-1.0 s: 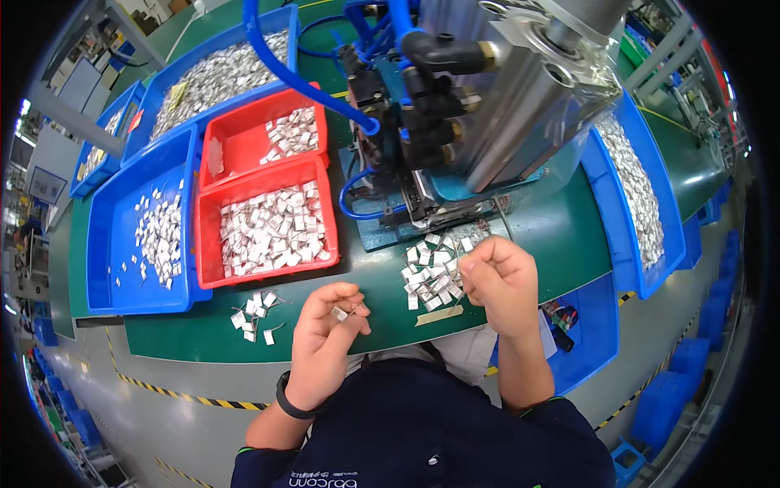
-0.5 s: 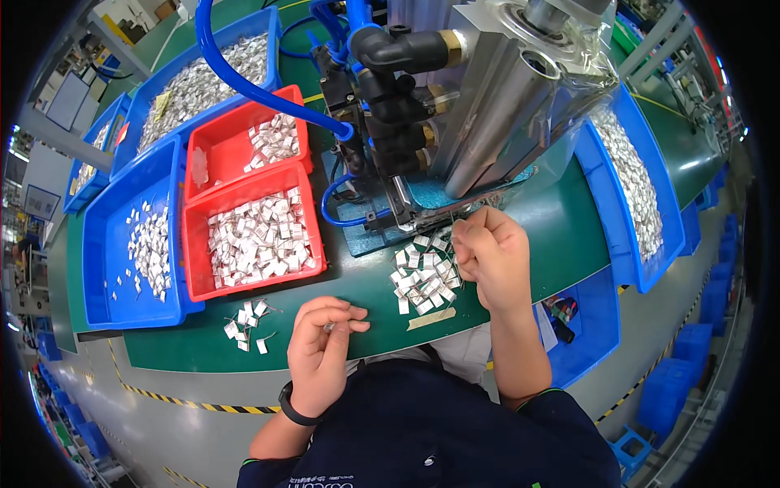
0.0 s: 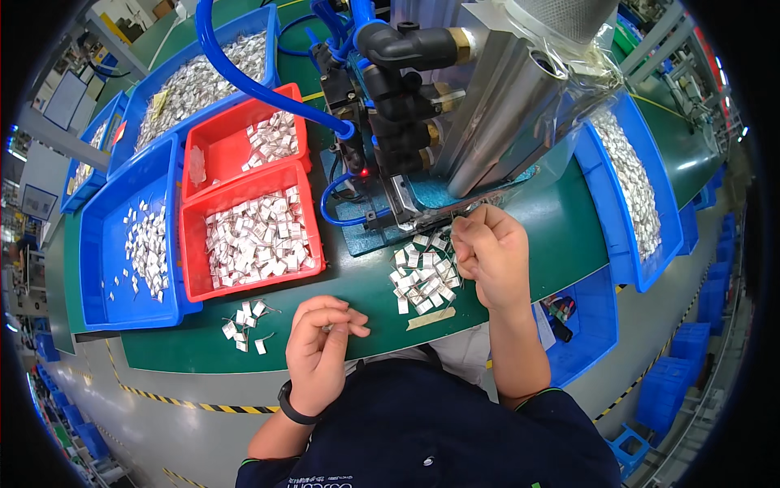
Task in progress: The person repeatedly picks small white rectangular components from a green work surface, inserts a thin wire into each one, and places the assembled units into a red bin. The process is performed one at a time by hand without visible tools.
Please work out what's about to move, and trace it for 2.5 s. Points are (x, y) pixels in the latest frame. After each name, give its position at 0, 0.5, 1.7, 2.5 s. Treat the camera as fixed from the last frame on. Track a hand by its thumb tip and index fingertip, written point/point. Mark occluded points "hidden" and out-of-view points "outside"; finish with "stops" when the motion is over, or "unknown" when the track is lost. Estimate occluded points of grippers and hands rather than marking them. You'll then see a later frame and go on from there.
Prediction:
small white component with wire leads: (420, 289) (405, 295) (380, 317) (396, 311)
left hand: (341, 325)/(346, 317) (379, 313)/(389, 293) (373, 307)/(375, 299) (383, 298)/(392, 292)
right hand: (462, 223)/(469, 238) (416, 289)/(416, 294) (388, 315)/(393, 315) (405, 309)/(408, 310)

